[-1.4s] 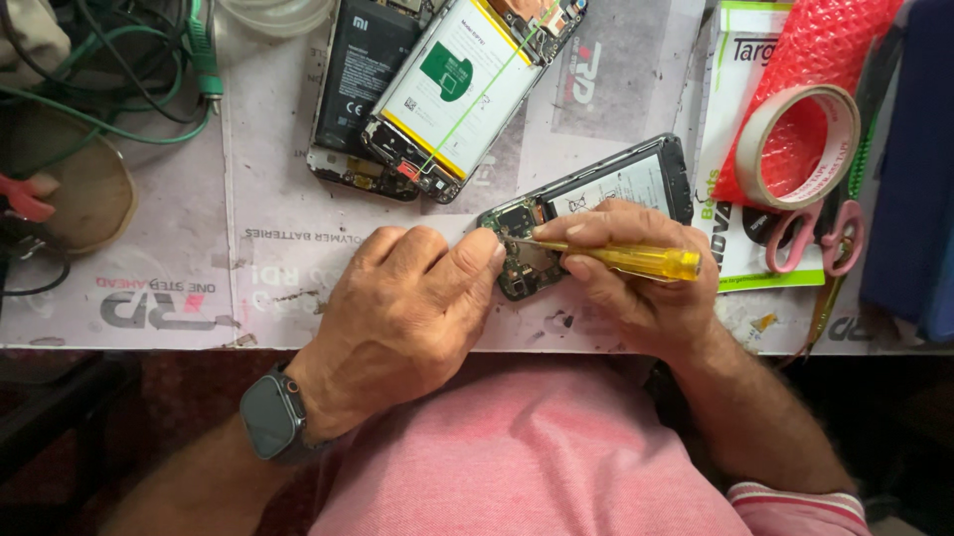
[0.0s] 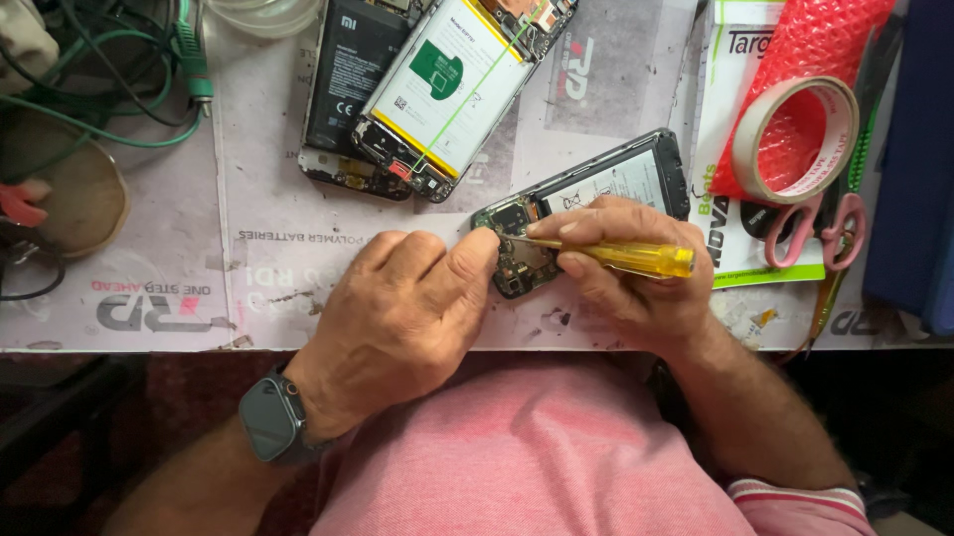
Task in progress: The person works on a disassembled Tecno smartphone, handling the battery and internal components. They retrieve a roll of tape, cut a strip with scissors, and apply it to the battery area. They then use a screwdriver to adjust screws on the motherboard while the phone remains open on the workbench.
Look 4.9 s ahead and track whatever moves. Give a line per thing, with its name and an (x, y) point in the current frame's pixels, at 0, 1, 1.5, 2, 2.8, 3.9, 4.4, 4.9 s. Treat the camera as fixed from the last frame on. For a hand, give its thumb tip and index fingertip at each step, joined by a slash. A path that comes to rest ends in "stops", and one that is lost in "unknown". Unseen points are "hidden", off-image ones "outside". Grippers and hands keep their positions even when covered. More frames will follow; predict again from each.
yellow-handled screwdriver: (608, 253) (609, 254) (605, 259) (606, 254) (598, 272) (723, 262) (722, 172) outside
left hand: (482, 289)/(483, 266) (480, 289)/(484, 259) (480, 284)/(483, 261) (476, 287)/(484, 255) (475, 288)/(481, 252) (488, 300)/(485, 265) (487, 300)/(477, 286) (480, 301)/(465, 295)
right hand: (567, 259)/(571, 232) (568, 261)/(570, 233) (564, 264)/(571, 238) (563, 264)/(568, 233) (548, 265)/(562, 243) (695, 302)/(717, 275) (699, 244)/(790, 135) (658, 44)/(712, 3)

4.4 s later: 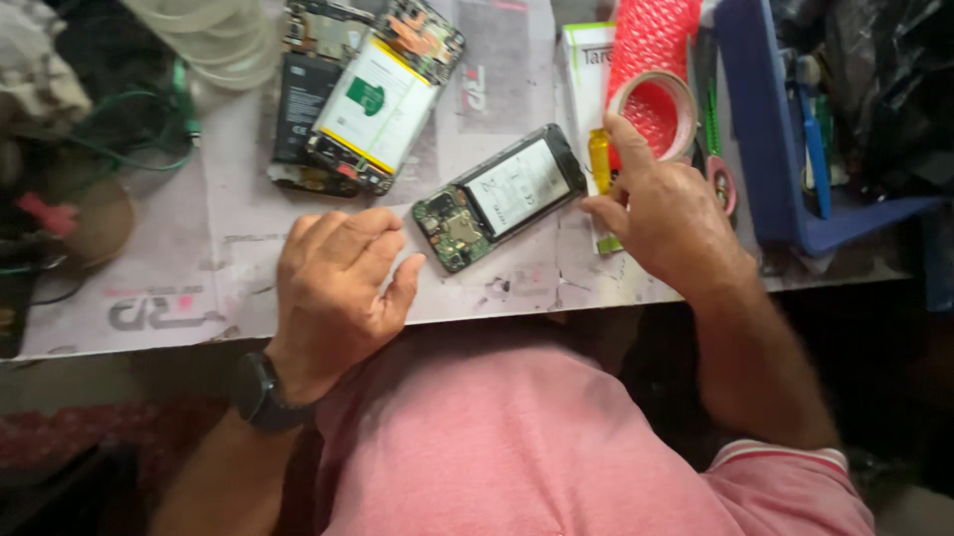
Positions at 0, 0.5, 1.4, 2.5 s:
yellow-handled screwdriver: (601, 164) (522, 45) (528, 38) (528, 38)
opened Tecno smartphone with white battery: (498, 198) (498, 198) (524, 175) (516, 181)
left hand: (416, 257)/(403, 240) (409, 255)/(393, 246) (432, 259)/(425, 260) (477, 243)/(458, 251)
right hand: (584, 207)/(617, 113) (509, 70)/(538, 42) (540, 232)/(538, 131) (498, 231)/(558, 171)

